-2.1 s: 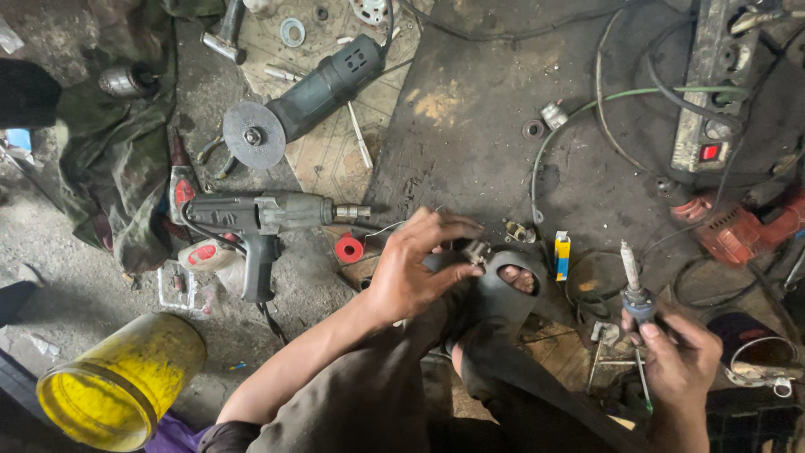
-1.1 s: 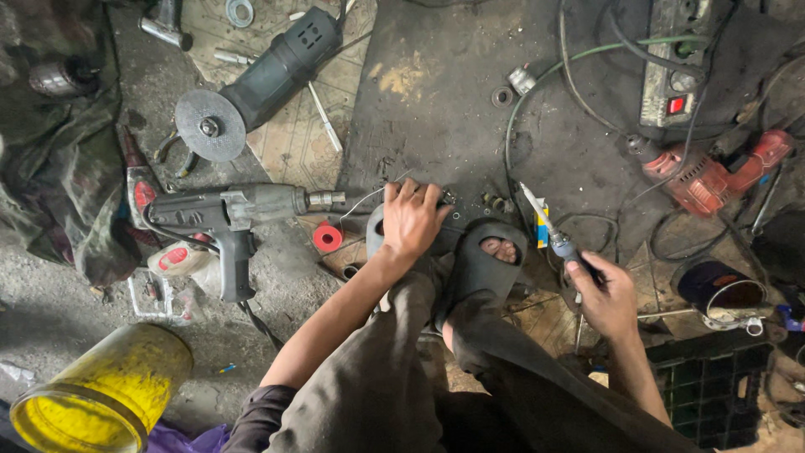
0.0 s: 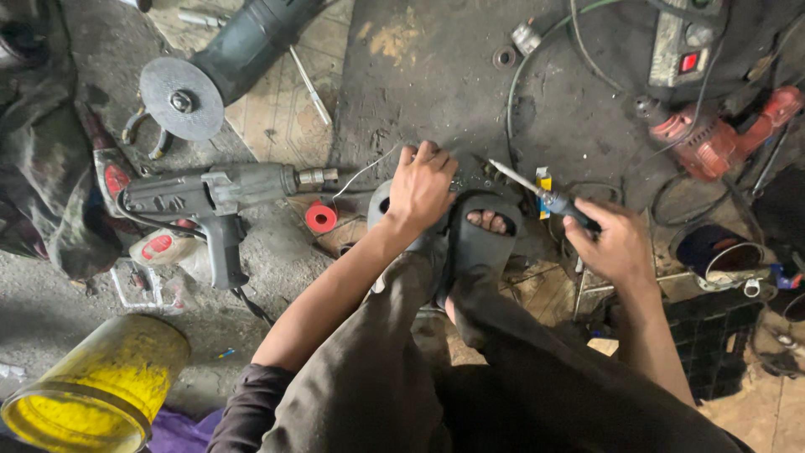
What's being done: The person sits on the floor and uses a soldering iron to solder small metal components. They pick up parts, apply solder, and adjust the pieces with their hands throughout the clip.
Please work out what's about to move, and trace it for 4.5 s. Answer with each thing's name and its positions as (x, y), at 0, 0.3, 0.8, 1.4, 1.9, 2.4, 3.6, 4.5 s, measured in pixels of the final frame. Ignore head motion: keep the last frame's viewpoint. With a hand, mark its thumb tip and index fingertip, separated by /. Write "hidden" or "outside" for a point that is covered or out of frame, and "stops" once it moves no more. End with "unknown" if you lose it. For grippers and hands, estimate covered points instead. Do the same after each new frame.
soldering iron with blue-grey handle: (555, 204) (563, 188) (539, 200) (543, 201) (541, 199) stops
red spool of solder wire: (321, 218) (321, 218) (321, 218) (334, 208) (339, 210) stops
left hand: (449, 196)/(449, 165) (450, 199)/(450, 164) (429, 168)/(425, 144) (429, 146)/(429, 139) (449, 185)/(452, 177) (451, 189)/(451, 181) (452, 191)/(450, 185) (454, 191)/(449, 187)
right hand: (568, 221)/(579, 200) (573, 205)/(584, 187) (553, 213)/(556, 192) (552, 215)/(556, 194) (554, 210)/(556, 191) (551, 209)/(551, 189) stops

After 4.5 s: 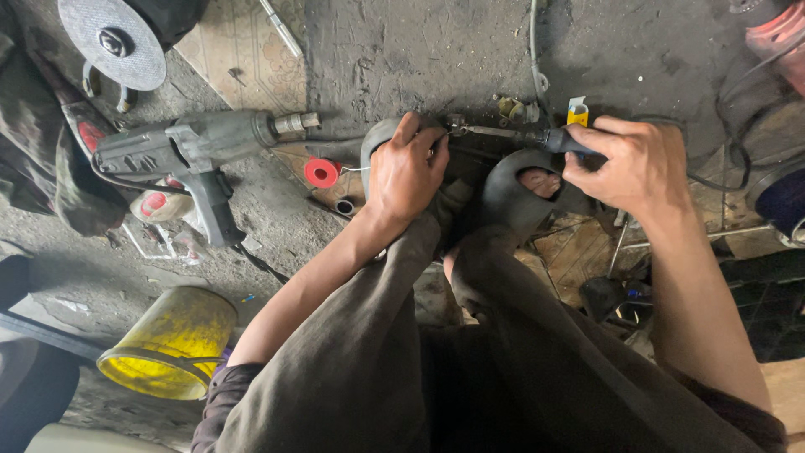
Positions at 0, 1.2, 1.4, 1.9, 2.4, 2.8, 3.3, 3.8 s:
red spool of solder wire: (321, 172) (326, 176) (328, 177) (332, 179) stops

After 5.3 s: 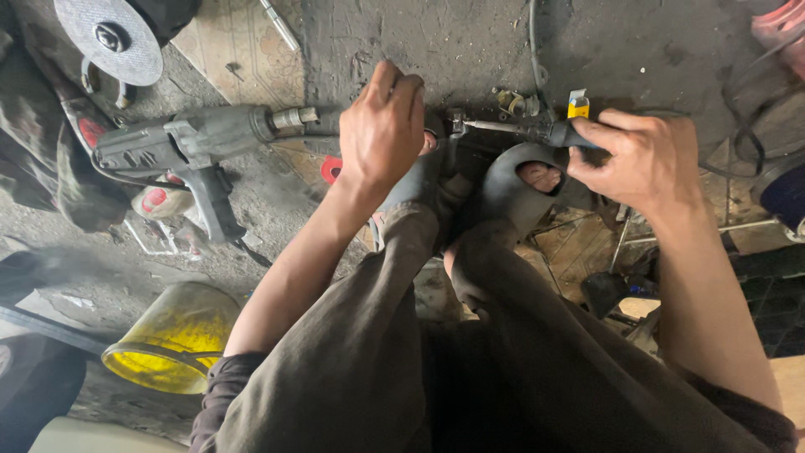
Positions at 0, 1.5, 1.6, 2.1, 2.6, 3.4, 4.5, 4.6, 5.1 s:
left hand: (419, 94)/(418, 92) (441, 122)/(440, 118) (424, 106)/(426, 98) (454, 138)/(452, 101) (455, 134)/(454, 112) (452, 143)/(448, 117) stops

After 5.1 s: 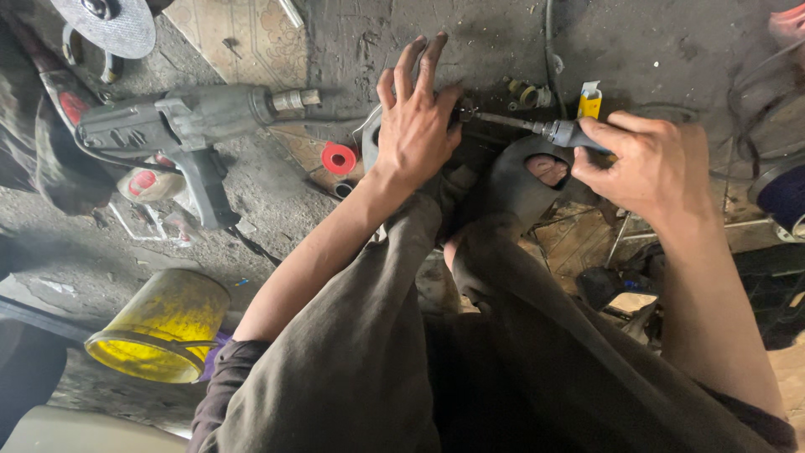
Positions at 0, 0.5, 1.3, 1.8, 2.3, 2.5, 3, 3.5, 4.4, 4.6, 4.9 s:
left hand: (452, 131)/(455, 96) (456, 132)/(453, 82) (453, 119)/(450, 108) (454, 117)/(450, 110) (451, 118)/(446, 110) (451, 117)/(447, 109) (452, 119)/(449, 109) (451, 120)/(448, 112) stops

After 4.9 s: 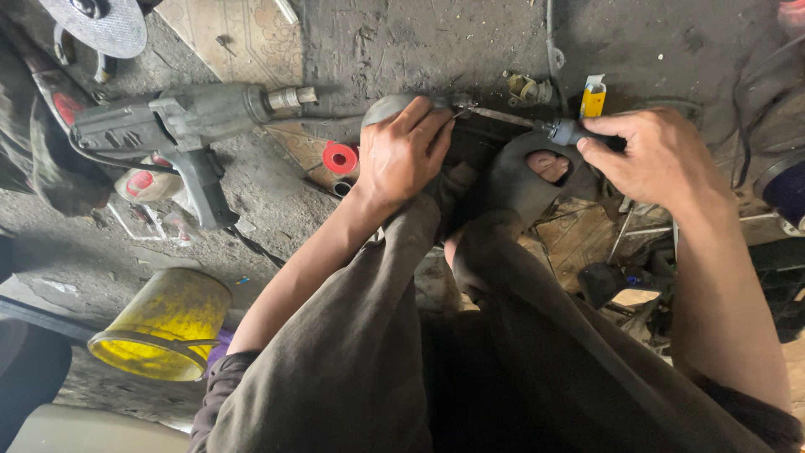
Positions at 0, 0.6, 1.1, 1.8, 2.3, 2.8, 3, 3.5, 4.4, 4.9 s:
left hand: (451, 123)/(446, 115) (448, 123)/(446, 114) (449, 124)/(444, 116) (450, 125)/(447, 118) (445, 121)/(441, 112) (401, 84)/(403, 61) (393, 80)/(394, 43) (451, 135)/(444, 93) (453, 126)/(450, 95) (453, 126)/(451, 94)

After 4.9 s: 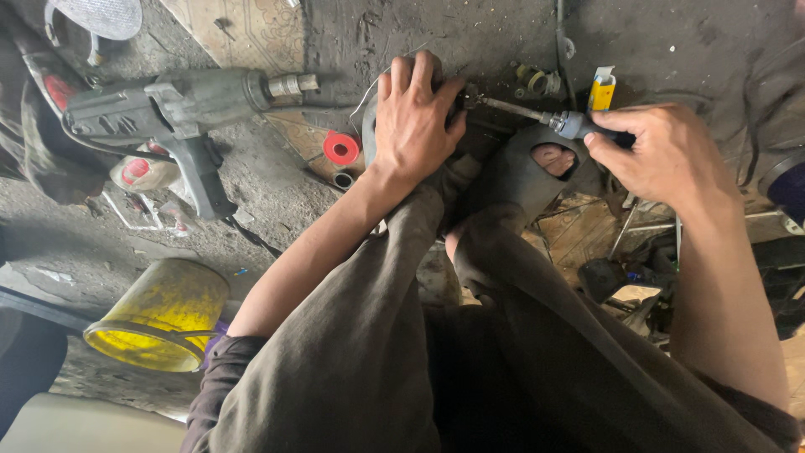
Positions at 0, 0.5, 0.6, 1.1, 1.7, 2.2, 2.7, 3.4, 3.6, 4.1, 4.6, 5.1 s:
left hand: (460, 116)/(459, 82) (460, 114)/(460, 80) (461, 114)/(460, 80) (461, 115)/(461, 82) (462, 115)/(462, 82) (463, 115)/(463, 81) (462, 114)/(462, 82) (430, 50)/(412, 10) (428, 56)/(430, 47) (460, 110)/(456, 106) stops

